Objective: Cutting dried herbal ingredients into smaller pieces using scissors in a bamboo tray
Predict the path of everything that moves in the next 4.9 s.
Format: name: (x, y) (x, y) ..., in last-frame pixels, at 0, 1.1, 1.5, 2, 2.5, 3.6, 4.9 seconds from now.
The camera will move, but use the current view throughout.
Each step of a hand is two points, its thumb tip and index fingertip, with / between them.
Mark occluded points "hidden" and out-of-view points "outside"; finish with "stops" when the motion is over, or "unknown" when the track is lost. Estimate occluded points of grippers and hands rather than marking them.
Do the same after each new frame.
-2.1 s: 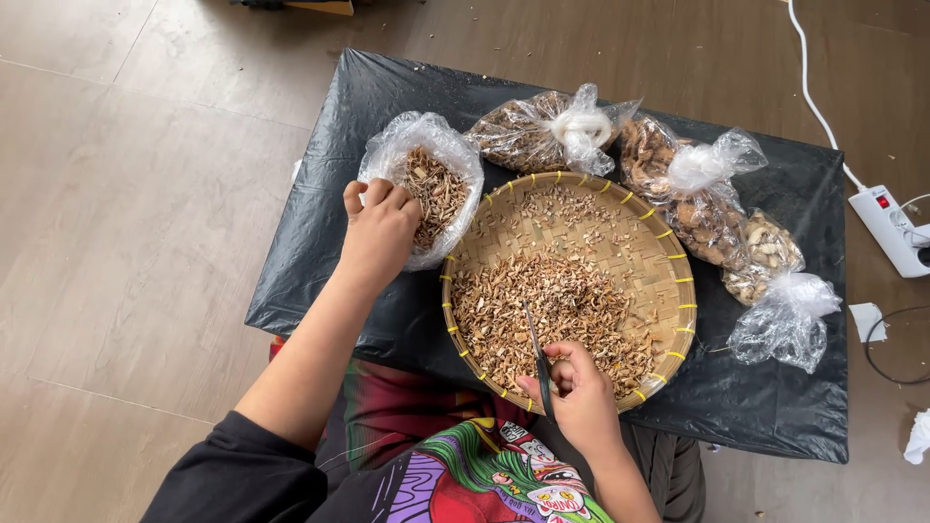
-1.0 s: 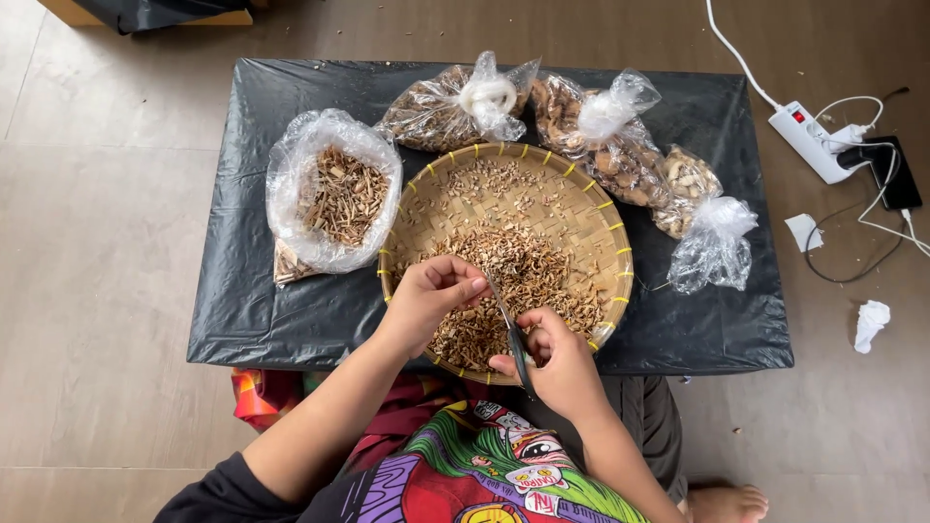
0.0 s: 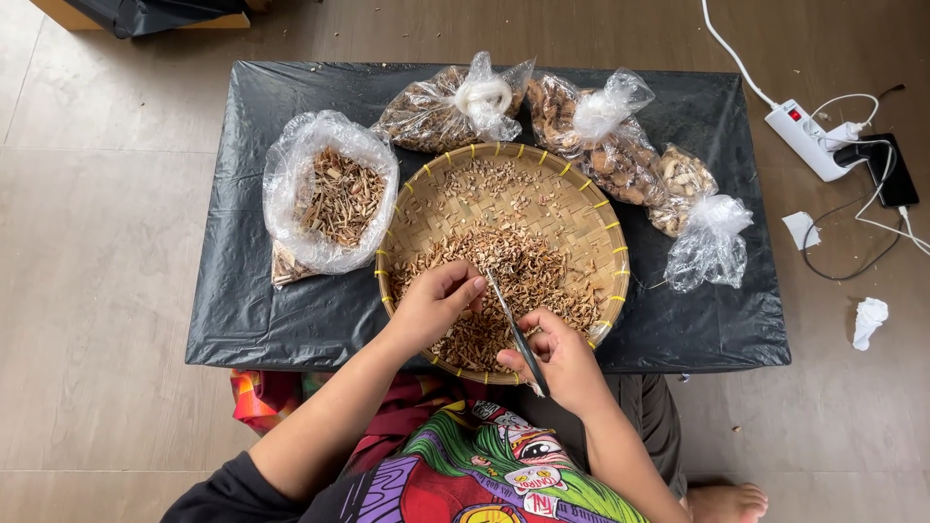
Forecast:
right hand: (504, 356)/(519, 333) (493, 343)/(503, 342) (494, 346)/(504, 344) (495, 345)/(504, 332) (496, 349)/(503, 334) (493, 345)/(502, 347) (492, 348)/(498, 342)

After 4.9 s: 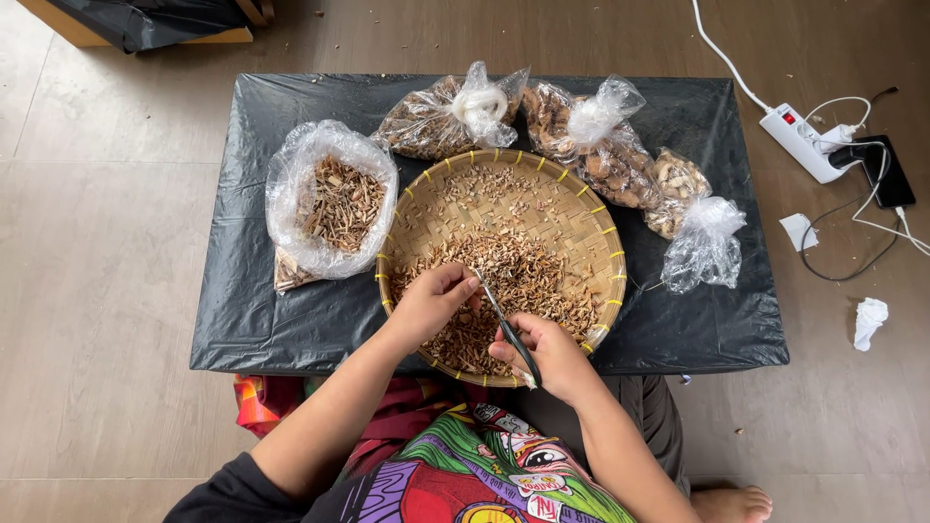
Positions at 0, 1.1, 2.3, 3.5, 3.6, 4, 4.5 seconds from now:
left hand: (476, 280)/(482, 301) (476, 284)/(476, 297) (475, 291)/(477, 309) (473, 288)/(472, 303) (466, 290)/(459, 299) (427, 280)/(418, 280) (307, 235)/(301, 227)

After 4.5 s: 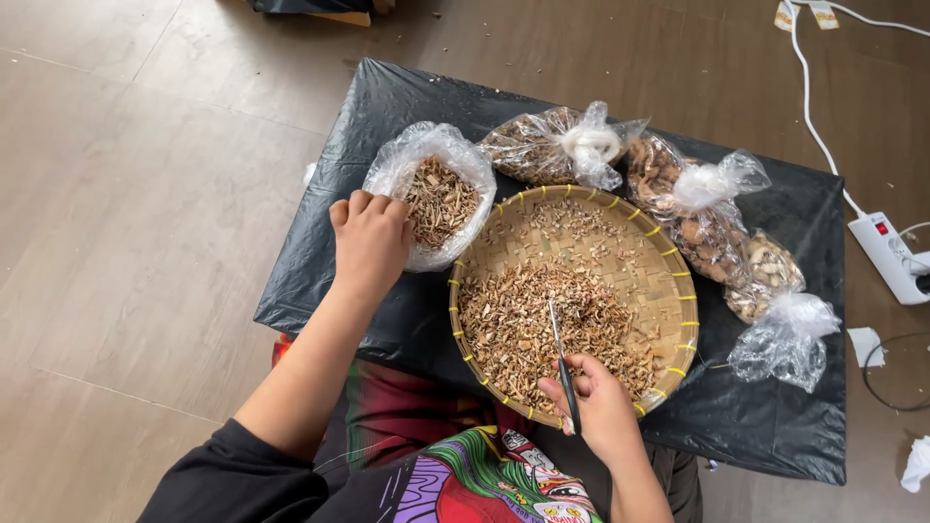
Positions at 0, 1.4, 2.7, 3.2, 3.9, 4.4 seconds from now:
black-handled scissors: (562, 366) (601, 355) (614, 354) (614, 355) (625, 352) (587, 369)
small dried herb piece: hidden (563, 336) (569, 350) (566, 356) (567, 352) (551, 328)
left hand: (404, 221)/(401, 212) (563, 348)/(560, 338) (563, 354)/(569, 352) (561, 361)/(559, 360) (563, 357)/(560, 357) (551, 327)/(551, 329)
right hand: (545, 389)/(558, 367) (559, 364)/(591, 344) (568, 360)/(617, 331) (568, 368)/(612, 323) (576, 355)/(609, 330) (559, 377)/(571, 357)

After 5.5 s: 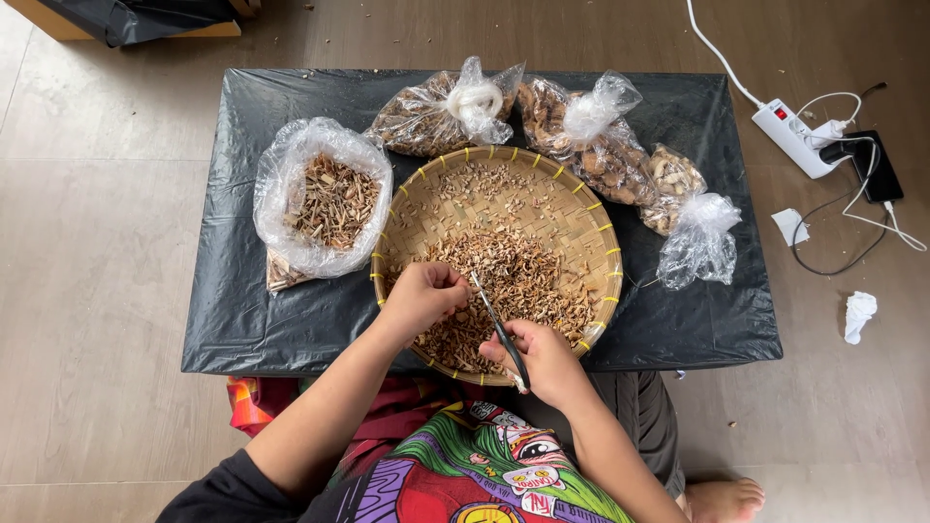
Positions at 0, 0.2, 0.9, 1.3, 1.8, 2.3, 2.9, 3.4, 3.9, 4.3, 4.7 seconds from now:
left hand: (463, 296)/(464, 298) (464, 294)/(464, 296) (468, 291)/(468, 293) (468, 283)/(469, 287) (470, 284)/(470, 290) (469, 286)/(468, 292) (467, 289)/(466, 297) (446, 288)/(460, 277) (320, 232)/(325, 218) (320, 235)/(311, 229) (313, 224)/(312, 215)
right hand: (481, 351)/(492, 350) (479, 352)/(489, 344) (479, 350)/(487, 347) (480, 350)/(490, 344) (478, 352)/(487, 345) (475, 357)/(486, 345) (479, 350)/(490, 352) (481, 344)/(504, 324) (470, 366)/(491, 324) (472, 372)/(500, 333) (483, 362)/(511, 348)

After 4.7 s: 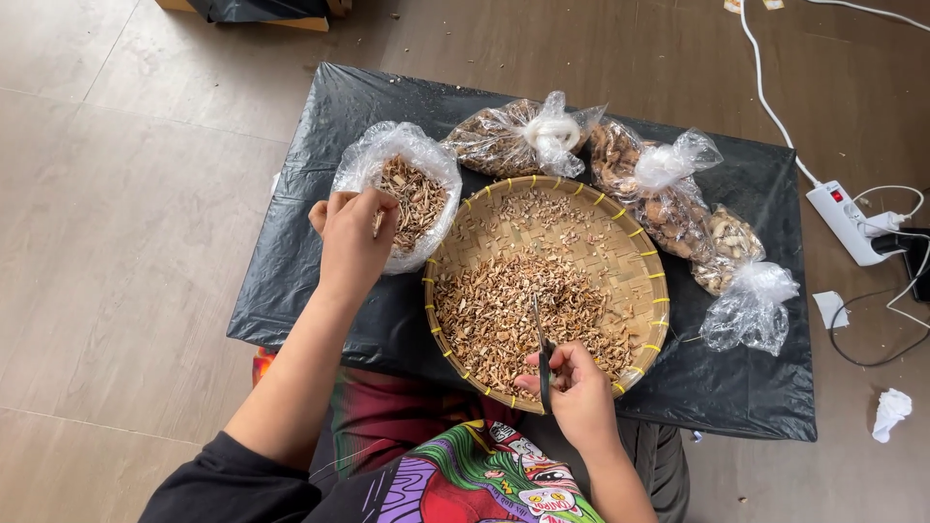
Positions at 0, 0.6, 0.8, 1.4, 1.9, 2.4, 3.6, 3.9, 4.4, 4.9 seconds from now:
small dried herb piece: (378, 222) (518, 306) (527, 313) (526, 305) (527, 305) (519, 295) (524, 306) stops
left hand: (393, 216)/(395, 207) (511, 309)/(515, 308) (524, 315)/(521, 314) (522, 308)/(518, 311) (524, 311)/(521, 309) (515, 300)/(515, 303) (521, 315)/(518, 317) (515, 308)/(513, 312) (518, 313)/(516, 315) (518, 305)/(516, 311)
right hand: (524, 381)/(555, 373) (522, 390)/(557, 347) (520, 381)/(551, 350) (522, 382)/(548, 351) (530, 369)/(550, 349) (529, 365)/(550, 349) (526, 370)/(544, 355) stops

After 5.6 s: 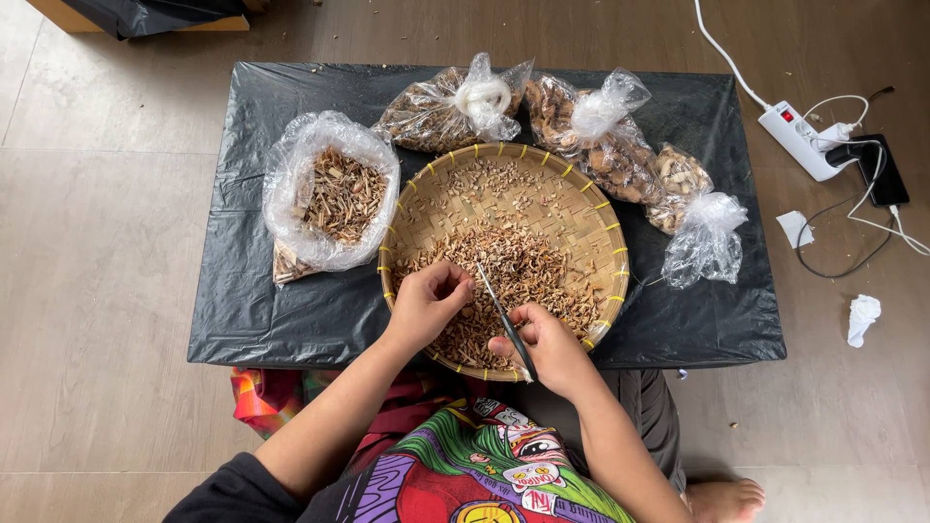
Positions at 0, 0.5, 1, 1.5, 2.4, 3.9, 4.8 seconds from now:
black-handled scissors: (506, 321) (507, 323) (506, 325) (506, 325) (522, 323) (514, 289) (488, 287)
small dried herb piece: hidden hidden hidden hidden hidden (524, 314) (494, 311)
left hand: (471, 286)/(469, 290) (469, 287)/(468, 293) (468, 286)/(468, 291) (473, 288)/(471, 294) (414, 213)/(415, 217) (516, 323)/(513, 327) (490, 314)/(488, 319)
right hand: (490, 344)/(507, 328) (492, 344)/(508, 331) (489, 348)/(508, 325) (490, 347)/(508, 329) (501, 350)/(528, 316) (531, 318)/(537, 323) (506, 343)/(501, 307)

